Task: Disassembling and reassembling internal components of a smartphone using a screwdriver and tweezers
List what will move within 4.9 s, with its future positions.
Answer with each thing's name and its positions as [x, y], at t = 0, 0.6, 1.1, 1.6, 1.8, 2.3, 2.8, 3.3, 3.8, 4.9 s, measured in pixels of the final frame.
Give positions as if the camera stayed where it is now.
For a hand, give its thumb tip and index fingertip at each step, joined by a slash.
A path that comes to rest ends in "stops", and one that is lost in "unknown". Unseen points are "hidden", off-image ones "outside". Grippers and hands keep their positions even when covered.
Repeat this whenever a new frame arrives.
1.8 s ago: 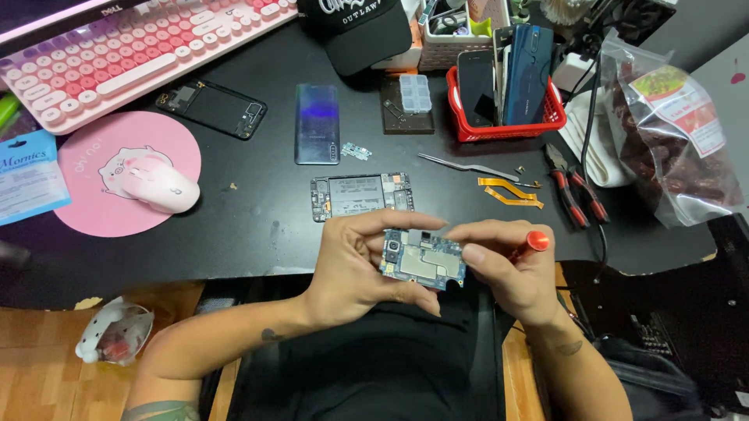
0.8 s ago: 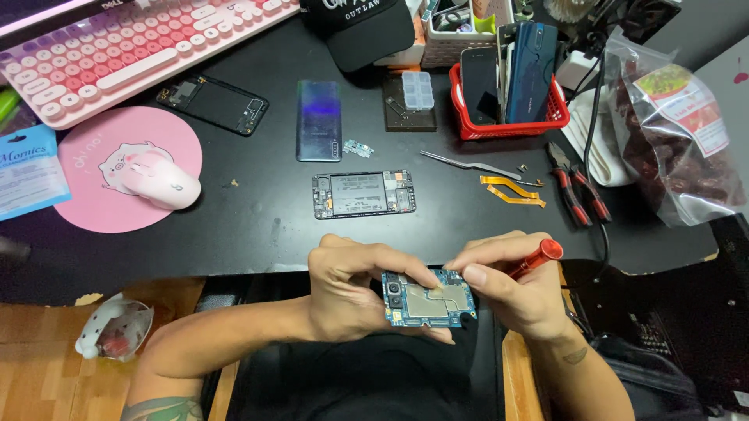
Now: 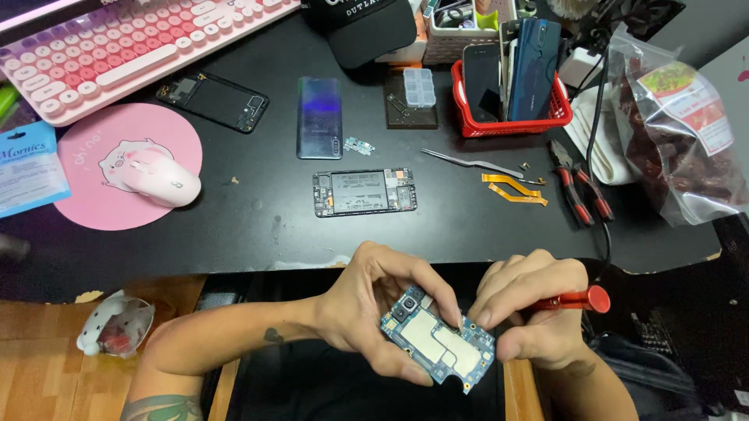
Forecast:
blue phone motherboard: [440, 339] [439, 339] [437, 334] [435, 332] [436, 318] [435, 352] [457, 328] [463, 337] [463, 349] [451, 285]
red screwdriver: [568, 301] [564, 300] [568, 292] [549, 277] [539, 265] [574, 309] [597, 326] [610, 348] [609, 360] [578, 365]
black rear camera module: [405, 308] [404, 307] [401, 310] [402, 324] [416, 324] [420, 321] [425, 318] [433, 305] [434, 313] [437, 251]
left hand: [419, 378]/[453, 318] [422, 380]/[451, 319] [435, 377]/[450, 316] [446, 375]/[444, 317] [457, 337]/[459, 298] [463, 352]/[475, 348] [449, 349]/[464, 330] [447, 366]/[463, 356] [446, 373]/[461, 367] [451, 297]/[475, 262]
right hand: [499, 354]/[480, 323] [497, 352]/[478, 324] [490, 333]/[475, 315] [477, 308]/[464, 300] [465, 275]/[456, 274] [492, 319]/[477, 318] [509, 331]/[499, 327] [516, 377]/[501, 357] [510, 399]/[496, 369] [476, 325]/[478, 303]

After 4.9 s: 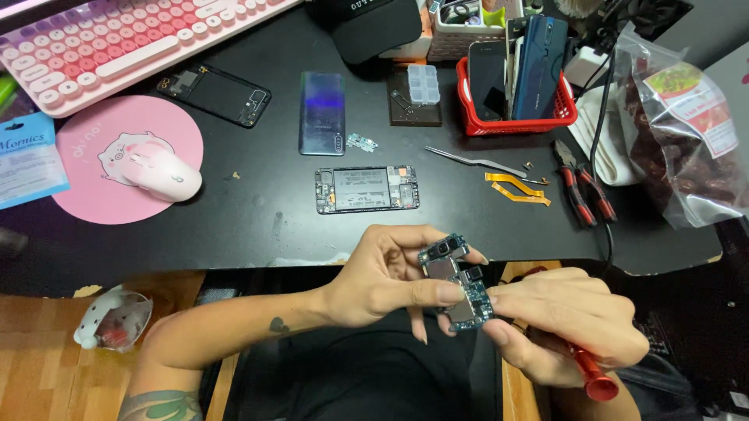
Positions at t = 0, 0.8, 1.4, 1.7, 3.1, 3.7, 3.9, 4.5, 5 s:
blue phone motherboard: [456, 284] [449, 291] [465, 291] [465, 291] [450, 279] [441, 205] [428, 192] [419, 190] [400, 172]
red screwdriver: [585, 366] [560, 390] [523, 404] [522, 401] [567, 318] [487, 260] [470, 225] [443, 208] [453, 214]
tiny front camera module: [473, 275] hidden hidden hidden [476, 280] hidden hidden hidden [418, 188]
left hand: [457, 296]/[480, 261] [458, 307]/[466, 290] [449, 318]/[466, 251] [456, 328]/[466, 247] [448, 285]/[422, 293] [437, 215]/[435, 219] [428, 194]/[417, 201] [415, 191]/[409, 198] [404, 166]/[398, 179]
right hand: [482, 325]/[484, 303] [461, 323]/[484, 296] [492, 315]/[483, 314] [521, 398]/[481, 312] [459, 305]/[477, 292] [442, 219]/[451, 210] [432, 195]/[433, 196] [423, 194]/[427, 197] [416, 187]/[420, 188]

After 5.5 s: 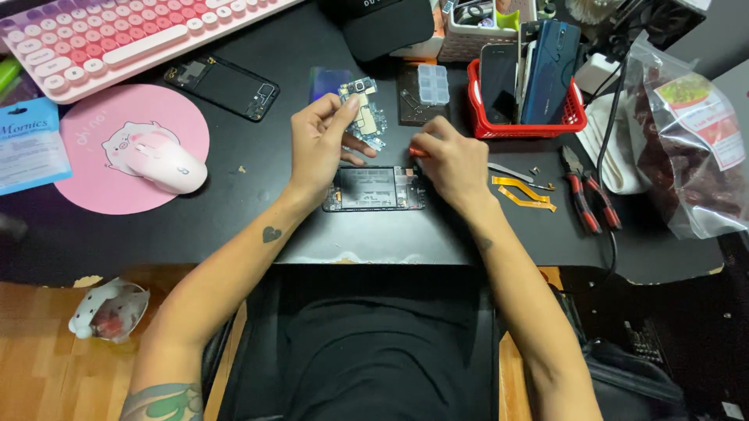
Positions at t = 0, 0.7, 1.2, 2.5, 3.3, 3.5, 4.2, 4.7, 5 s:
red screwdriver: [418, 152] [417, 135] [406, 134] [403, 136] [404, 134] [405, 132] [416, 137] [408, 133] [402, 139]
right hand: [423, 153]/[414, 145] [401, 145]/[403, 136] [399, 138]/[396, 135] [397, 140]/[394, 137] [398, 141]/[393, 133] [399, 137]/[395, 128] [401, 146]/[402, 139] [399, 140]/[396, 134] [400, 137]/[398, 133]

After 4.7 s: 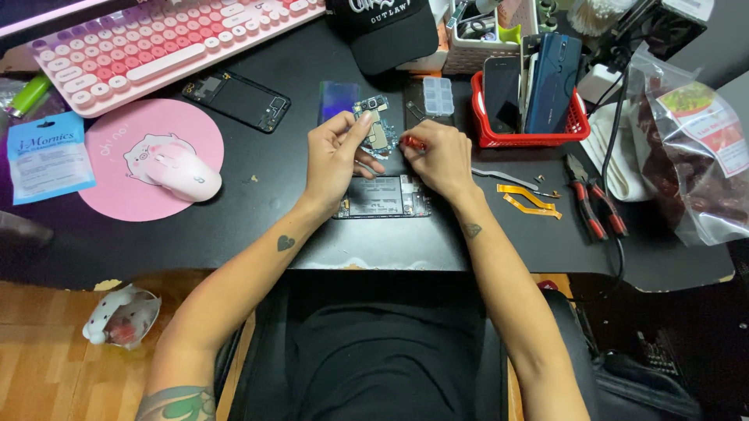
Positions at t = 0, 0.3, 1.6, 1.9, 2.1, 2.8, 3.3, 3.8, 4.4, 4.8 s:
blue phone motherboard: [374, 126] [375, 126] [400, 150] [402, 152] [406, 164] [441, 204] [437, 226] [433, 217] [440, 233] [439, 225]
red screwdriver: [414, 143] [409, 148] hidden hidden hidden [520, 224] [534, 293] [501, 279] [526, 298] [520, 291]
black rear camera module: [370, 103] [370, 103] [400, 130] [403, 132] [408, 143] hidden hidden hidden hidden hidden
left hand: [370, 115]/[365, 140] [370, 115]/[365, 140] [396, 142]/[390, 161] [397, 145]/[391, 164] [404, 154]/[398, 173] [443, 215]/[439, 185] [415, 261]/[443, 252] [427, 232]/[438, 235] [423, 261]/[445, 256] [421, 258]/[441, 255]

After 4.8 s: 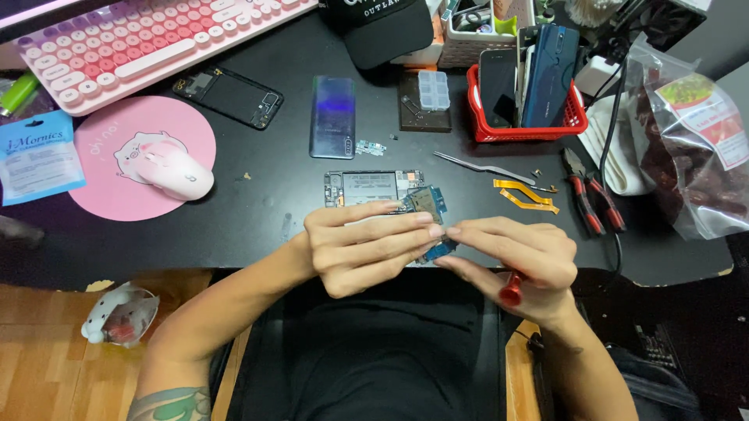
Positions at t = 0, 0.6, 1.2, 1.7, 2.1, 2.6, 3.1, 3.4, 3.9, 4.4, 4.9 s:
blue phone motherboard: [429, 222] [430, 180] [423, 192] [418, 195] [418, 196] [413, 187] [410, 187] [409, 189] [408, 189] [403, 214] [403, 209]
red screwdriver: [513, 289] [505, 204] [450, 204] [444, 205] [443, 204] [457, 201] [444, 200] [441, 199] [433, 197] [426, 217] [415, 225]
left hand: [410, 257]/[431, 253] [412, 162]/[428, 161] [421, 195]/[423, 205] [414, 199]/[415, 209] [413, 197]/[415, 208] [411, 182]/[415, 191] [410, 177]/[413, 185] [410, 178]/[416, 184] [407, 175]/[413, 185] [407, 196]/[409, 212] [412, 203]/[412, 220]
right hand: [446, 252]/[445, 235] [437, 204]/[444, 190] [432, 211]/[434, 200] [428, 217]/[430, 204] [426, 215]/[430, 203] [425, 210]/[426, 195] [420, 209]/[419, 198] [420, 211]/[421, 199] [419, 211]/[417, 193] [402, 232]/[399, 217] [399, 237]/[404, 228]

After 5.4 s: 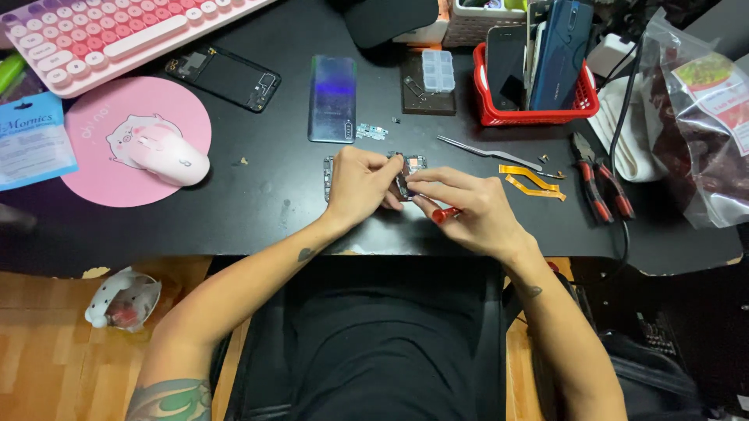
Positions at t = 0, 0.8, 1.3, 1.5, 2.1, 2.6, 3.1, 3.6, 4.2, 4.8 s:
blue phone motherboard: [399, 177] [398, 172] [406, 147] [408, 147] [412, 150] [391, 130] [395, 144] [370, 134] [382, 143] [412, 196]
red screwdriver: [446, 214] [424, 220] [457, 198] [444, 202] [454, 200] [475, 171] [486, 160] [467, 127] [451, 111] [486, 171]
black rear camera module: hidden hidden hidden hidden hidden [439, 145] [430, 161] [431, 133] [419, 128] [419, 128]
left hand: [403, 162]/[405, 184] [399, 158]/[401, 188] [407, 141]/[411, 160] [410, 149]/[413, 156] [412, 160]/[415, 158] [398, 140]/[401, 141] [418, 160]/[406, 152] [396, 136]/[385, 135] [363, 122]/[411, 132] [417, 160]/[429, 209]
right hand: [418, 197]/[408, 195] [420, 195]/[409, 193] [426, 178]/[426, 161] [413, 179]/[421, 164] [415, 175]/[427, 161] [448, 150]/[443, 145] [441, 158]/[434, 157] [444, 133]/[447, 136] [439, 112]/[442, 106] [433, 181]/[424, 179]

